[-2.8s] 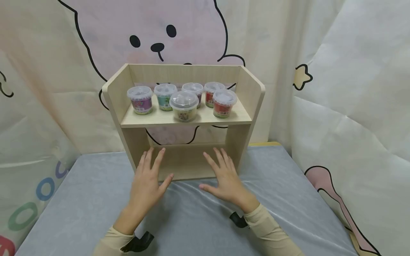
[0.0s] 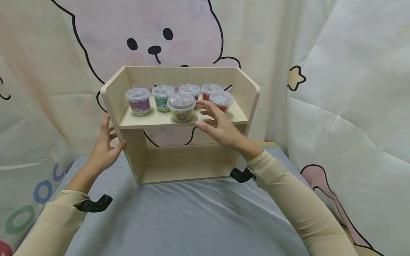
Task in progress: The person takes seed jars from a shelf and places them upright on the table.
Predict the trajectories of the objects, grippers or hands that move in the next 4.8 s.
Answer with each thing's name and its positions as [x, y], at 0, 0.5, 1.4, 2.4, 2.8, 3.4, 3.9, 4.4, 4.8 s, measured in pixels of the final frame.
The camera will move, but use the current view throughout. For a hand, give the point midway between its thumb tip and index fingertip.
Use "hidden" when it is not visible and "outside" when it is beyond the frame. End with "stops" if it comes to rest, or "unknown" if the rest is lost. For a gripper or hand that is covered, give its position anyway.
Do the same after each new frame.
wide seed jar with yellow label: [181, 107] [181, 107] [180, 109] [167, 139] [163, 160] [154, 197] [151, 205] stops
right hand: [200, 112] [196, 102] [186, 102] [175, 134] [169, 159] [157, 196] [153, 206] [155, 205] [156, 192]

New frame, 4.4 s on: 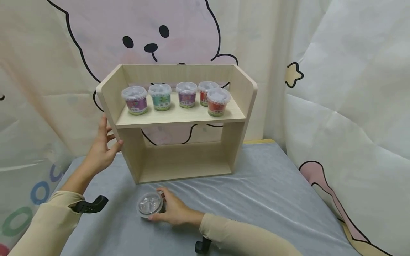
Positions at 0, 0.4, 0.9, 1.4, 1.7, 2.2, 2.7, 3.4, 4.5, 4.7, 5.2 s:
seed jar with purple label: [135, 100] [135, 100] [135, 100] [135, 100] [135, 100] [135, 100] [135, 99] [129, 105] [129, 109] [129, 112] [148, 125]
right hand: [154, 204] [154, 191] [154, 170] [157, 139] [154, 117] [140, 96] [135, 94] [133, 96] [133, 101] [134, 104] [154, 117]

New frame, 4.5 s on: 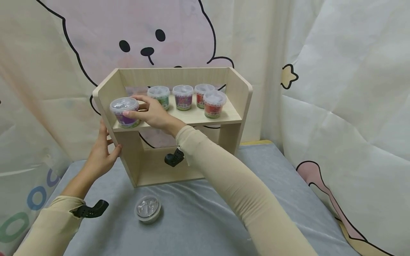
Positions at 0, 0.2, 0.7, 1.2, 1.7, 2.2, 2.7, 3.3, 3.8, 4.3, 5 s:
seed jar with purple label: [126, 112] [126, 115] [145, 128] [156, 156] [170, 180] [171, 196] [173, 200] [172, 204] stops
right hand: [129, 104] [130, 107] [151, 119] [162, 152] [174, 178] [176, 193] [177, 196] [177, 201] [179, 202] [180, 190] [179, 176]

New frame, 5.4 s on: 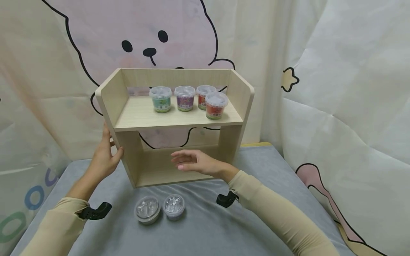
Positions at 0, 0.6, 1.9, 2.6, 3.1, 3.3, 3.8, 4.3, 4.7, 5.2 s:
seed jar with teal label: [161, 99] [161, 99] [161, 99] [155, 101] [155, 102] [153, 103] [155, 103] [156, 109] [162, 113] [183, 131]
right hand: [177, 162] [175, 133] [168, 91] [163, 89] [158, 92] [158, 92] [158, 95] [159, 100] [166, 106] [187, 128]

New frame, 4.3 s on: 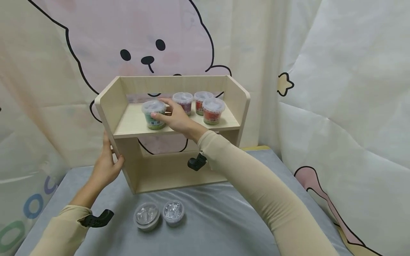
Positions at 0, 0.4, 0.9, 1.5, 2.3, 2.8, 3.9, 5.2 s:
seed jar with teal label: [154, 114] [160, 119] [181, 136] [187, 168] [196, 199] [195, 204] stops
right hand: [157, 106] [164, 112] [185, 133] [191, 168] [200, 199] [199, 206] [195, 180] [188, 107]

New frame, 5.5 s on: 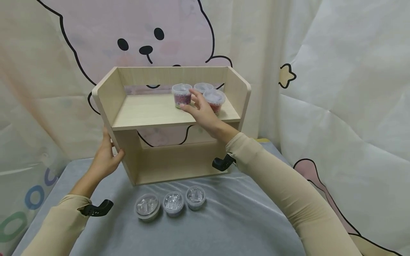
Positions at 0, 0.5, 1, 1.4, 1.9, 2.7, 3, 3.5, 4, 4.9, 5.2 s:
seed jar with purple label: [182, 96] [181, 96] [180, 96] [179, 96] [176, 98] [174, 100] [172, 101] [172, 105] [176, 112] [194, 140] [199, 145]
right hand: [187, 96] [187, 92] [184, 89] [181, 87] [180, 89] [177, 93] [176, 94] [175, 97] [179, 106] [198, 136] [204, 143]

